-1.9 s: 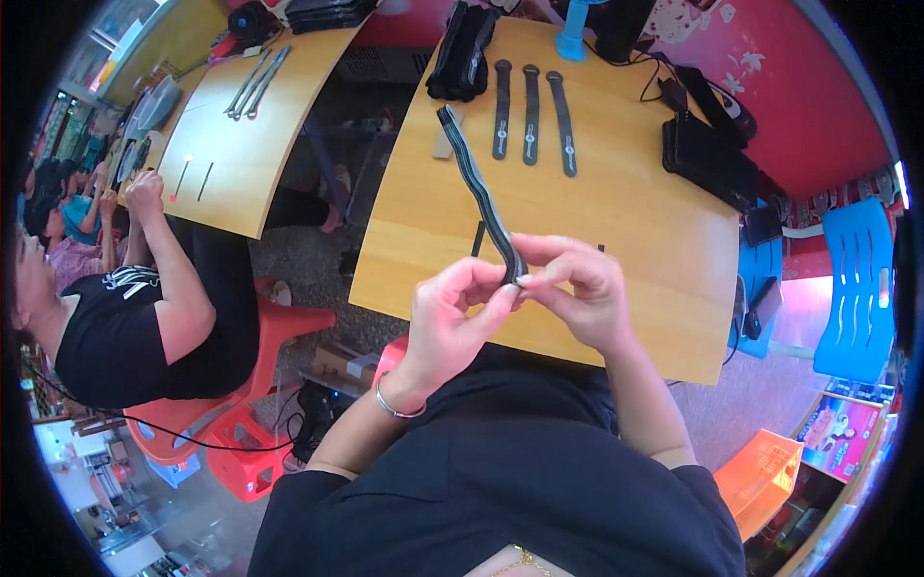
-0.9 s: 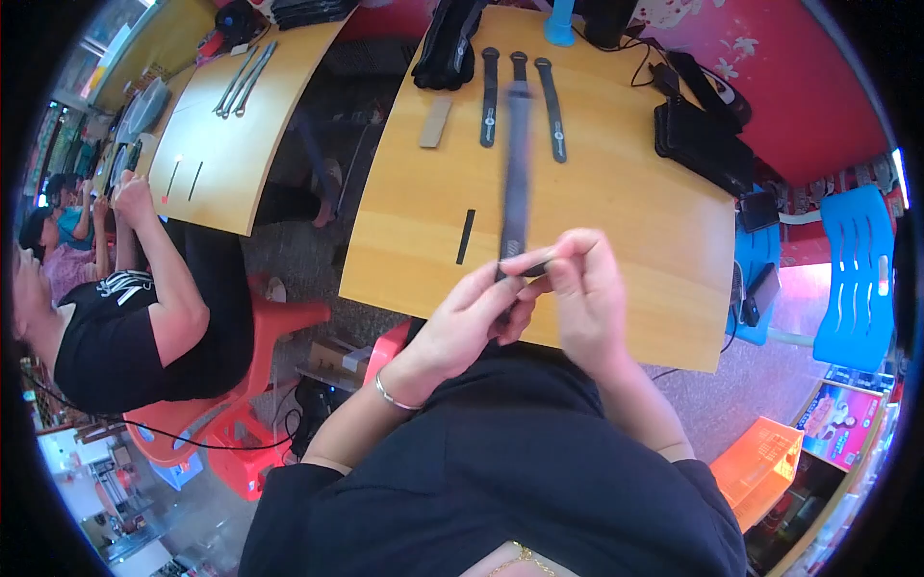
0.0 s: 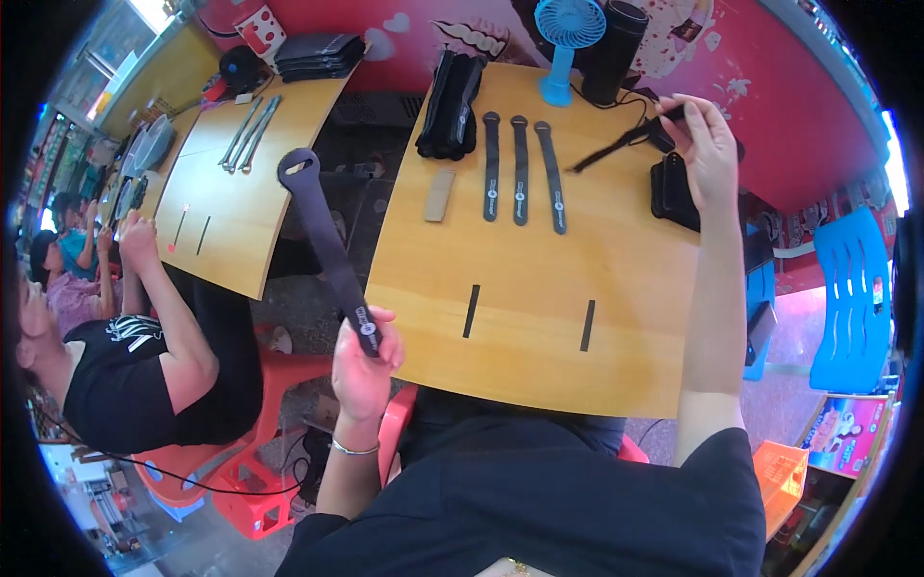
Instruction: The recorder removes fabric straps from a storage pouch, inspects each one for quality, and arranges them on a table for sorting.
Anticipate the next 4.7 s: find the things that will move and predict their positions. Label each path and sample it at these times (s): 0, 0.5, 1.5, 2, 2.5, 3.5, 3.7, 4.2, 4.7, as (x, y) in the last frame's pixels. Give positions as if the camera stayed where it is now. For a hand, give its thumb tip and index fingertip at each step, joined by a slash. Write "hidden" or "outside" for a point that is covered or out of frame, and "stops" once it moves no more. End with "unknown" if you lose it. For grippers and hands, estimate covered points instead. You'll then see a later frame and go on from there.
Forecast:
stack of dark grey fabric straps: (331, 252) (424, 260) (528, 365) (530, 370) (534, 367) (540, 358) (542, 357) (546, 358) (515, 349)
dark grey strap with white logo: (628, 138) (587, 171) stops
left hand: (347, 320)/(386, 314) (441, 323)/(474, 314) (516, 374)/(508, 318) (534, 382)/(533, 342) (533, 377)/(535, 343) (533, 359)/(528, 329) (539, 359)/(533, 329) (555, 363)/(556, 368) (482, 347)/(512, 343)
right hand: (694, 102)/(678, 95) (605, 217)/(607, 198) (542, 389)/(525, 342) (550, 378)/(551, 342) (553, 373)/(556, 340) (558, 364)/(549, 339) (562, 362)/(554, 335) (561, 372)/(570, 335) (679, 331)/(693, 319)

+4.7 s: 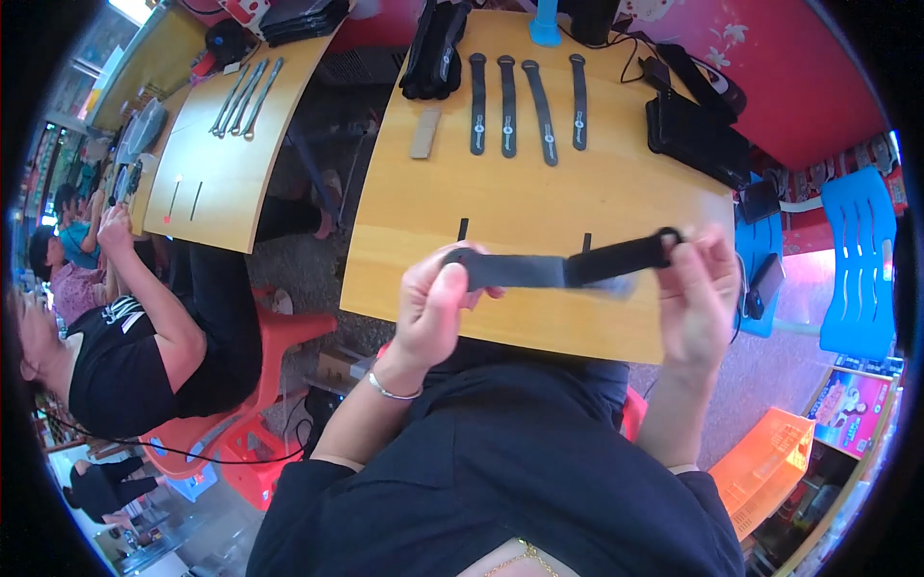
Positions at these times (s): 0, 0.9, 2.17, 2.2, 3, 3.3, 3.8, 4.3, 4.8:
stack of dark grey fabric straps: (498, 270) (471, 290) (455, 299) (454, 297) (450, 284) (448, 292) (450, 300) (448, 297) (454, 293)
dark grey strap with white logo: (621, 258) (496, 228) (520, 175) (512, 184) (504, 170) (461, 182) (431, 205) (442, 175) (420, 209)
dark grey strap with white logo: (621, 258) (496, 228) (520, 175) (512, 184) (504, 170) (461, 182) (431, 205) (442, 175) (420, 209)
left hand: (461, 268)/(495, 264) (543, 290)/(509, 230) (514, 293)/(504, 273) (519, 291)/(507, 271) (507, 273)/(507, 270) (507, 274)/(498, 278) (503, 276)/(490, 283) (502, 277)/(489, 282) (506, 270)/(493, 278)
right hand: (682, 253)/(697, 240) (561, 241)/(559, 212) (531, 267)/(524, 244) (527, 268)/(519, 245) (521, 267)/(514, 238) (521, 272)/(517, 245) (517, 281)/(512, 257) (525, 269)/(520, 252) (519, 270)/(517, 251)

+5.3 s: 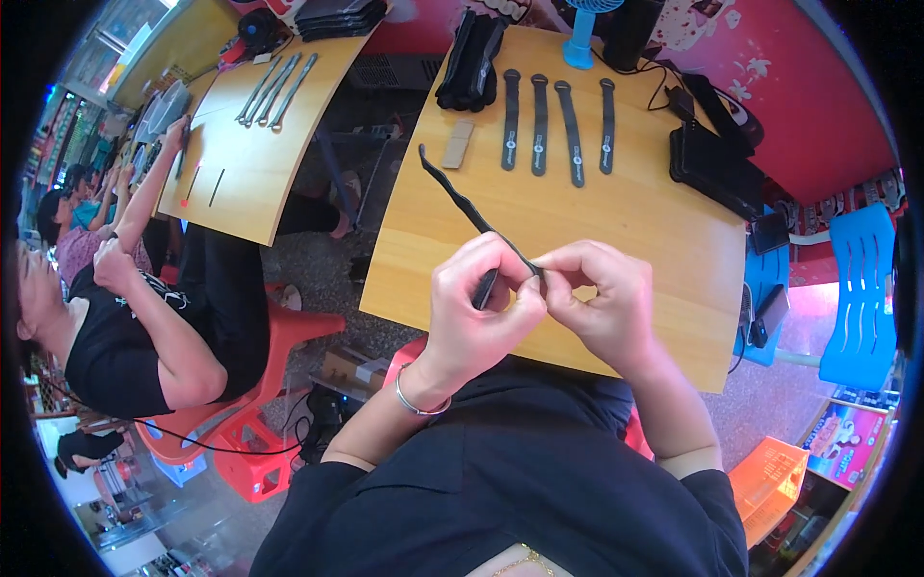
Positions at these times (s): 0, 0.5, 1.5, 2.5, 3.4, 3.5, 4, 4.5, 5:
stack of dark grey fabric straps: (485, 288) (497, 284) (487, 291) (496, 319) (372, 337) (361, 338) (368, 319) (370, 316) (410, 314)
dark grey strap with white logo: (471, 211) (495, 198) (509, 205) (503, 206) (786, 271) (784, 264) (760, 137) (659, 75) (642, 118)
dark grey strap with white logo: (471, 211) (495, 198) (509, 205) (504, 207) (570, 327) (567, 324) (320, 240) (350, 225) (405, 225)
left hand: (539, 277)/(522, 285) (539, 257)/(520, 266) (536, 282)/(514, 284) (551, 304)/(529, 310) (419, 350)/(402, 359) (401, 347)/(387, 355) (264, 255)/(279, 277) (271, 261)/(285, 283) (313, 257)/(327, 287)
right hand: (547, 275)/(551, 260) (552, 264)/(554, 257) (552, 275)/(555, 263) (558, 295)/(560, 286) (873, 242)/(865, 214) (877, 236)/(870, 208) (822, 144)/(803, 134) (706, 76)/(699, 76) (647, 155)/(649, 155)

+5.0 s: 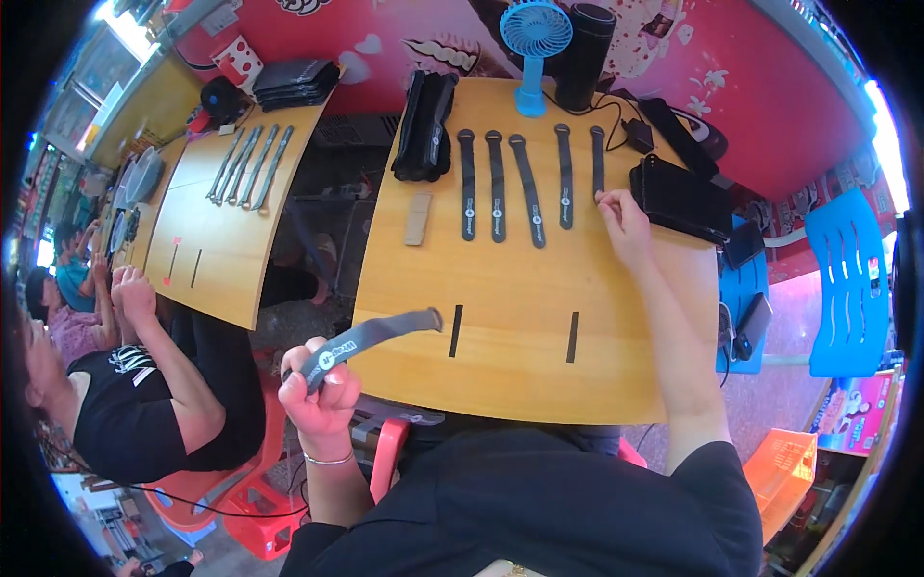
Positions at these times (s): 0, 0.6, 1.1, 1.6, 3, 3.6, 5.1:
stack of dark grey fabric straps: (384, 410) (401, 391) (425, 397) (479, 381) (495, 358) (468, 345) (448, 332)
dark grey strap with white logo: (367, 335) (492, 376) (669, 261) (675, 267) stops
left hand: (290, 372)/(308, 391) (437, 393)/(419, 411) (386, 305)/(448, 335) (478, 334)/(498, 281) (507, 368)/(513, 375) (508, 387)/(491, 378) (483, 372)/(475, 377)
right hand: (607, 201)/(609, 199) (526, 383)/(512, 325) (676, 270)/(675, 248) (546, 327)/(550, 288) (530, 374)/(526, 357) (514, 384)/(504, 363) (490, 378)/(485, 355)

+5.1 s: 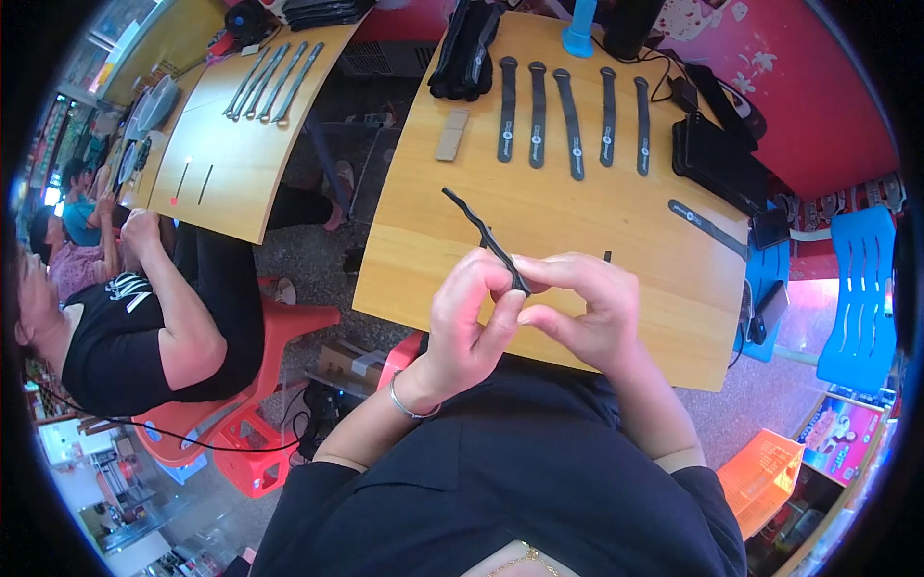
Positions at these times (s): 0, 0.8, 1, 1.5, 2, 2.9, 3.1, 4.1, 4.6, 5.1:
stack of dark grey fabric straps: (488, 238) (479, 231) (489, 221) (504, 237) (531, 222) (540, 288) (481, 249) (548, 279) (544, 288) (546, 291)
dark grey strap with white logo: hidden hidden hidden hidden hidden (828, 340) (818, 329) (704, 283) stops
left hand: (522, 290)/(513, 293) (530, 297)/(519, 287) (516, 298)/(522, 291) (507, 304)/(501, 307) (495, 311)/(507, 307) (384, 294)/(411, 304) (343, 279)/(366, 299) (458, 277)/(471, 314) (470, 281)/(480, 318) (474, 280)/(480, 321)
right hand: (528, 298)/(528, 267) (515, 287)/(526, 276) (523, 290)/(530, 280) (516, 298)/(531, 292) (495, 356)/(505, 294) (857, 374)/(857, 359) (837, 354)/(839, 342) unknown

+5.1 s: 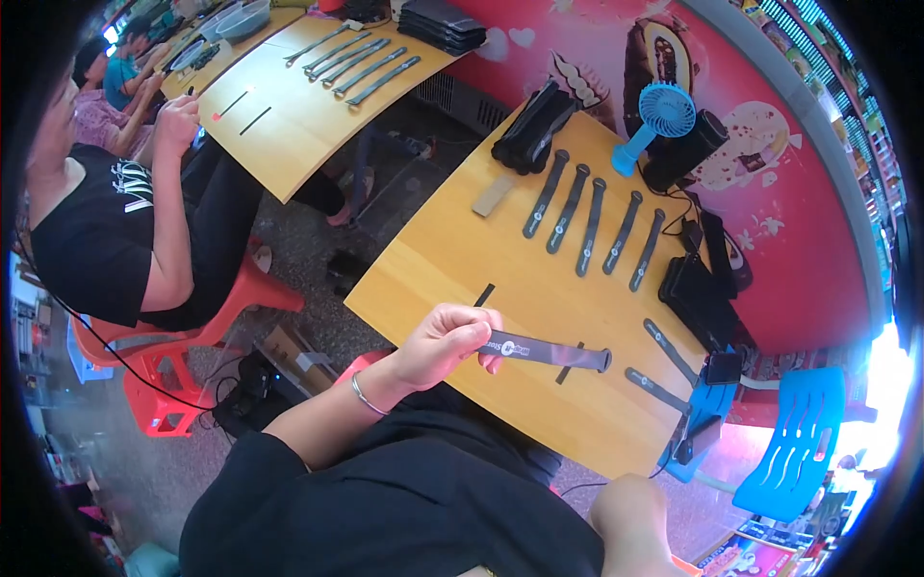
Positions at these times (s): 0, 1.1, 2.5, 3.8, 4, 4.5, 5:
stack of dark grey fabric straps: (543, 351) (543, 366) (541, 367) (487, 307) stops
left hand: (490, 322)/(480, 356) (510, 366)/(528, 338) (520, 369)/(516, 391) (503, 380)/(498, 375) (503, 379)/(497, 373) (503, 378)/(499, 370) (501, 372)/(496, 367)

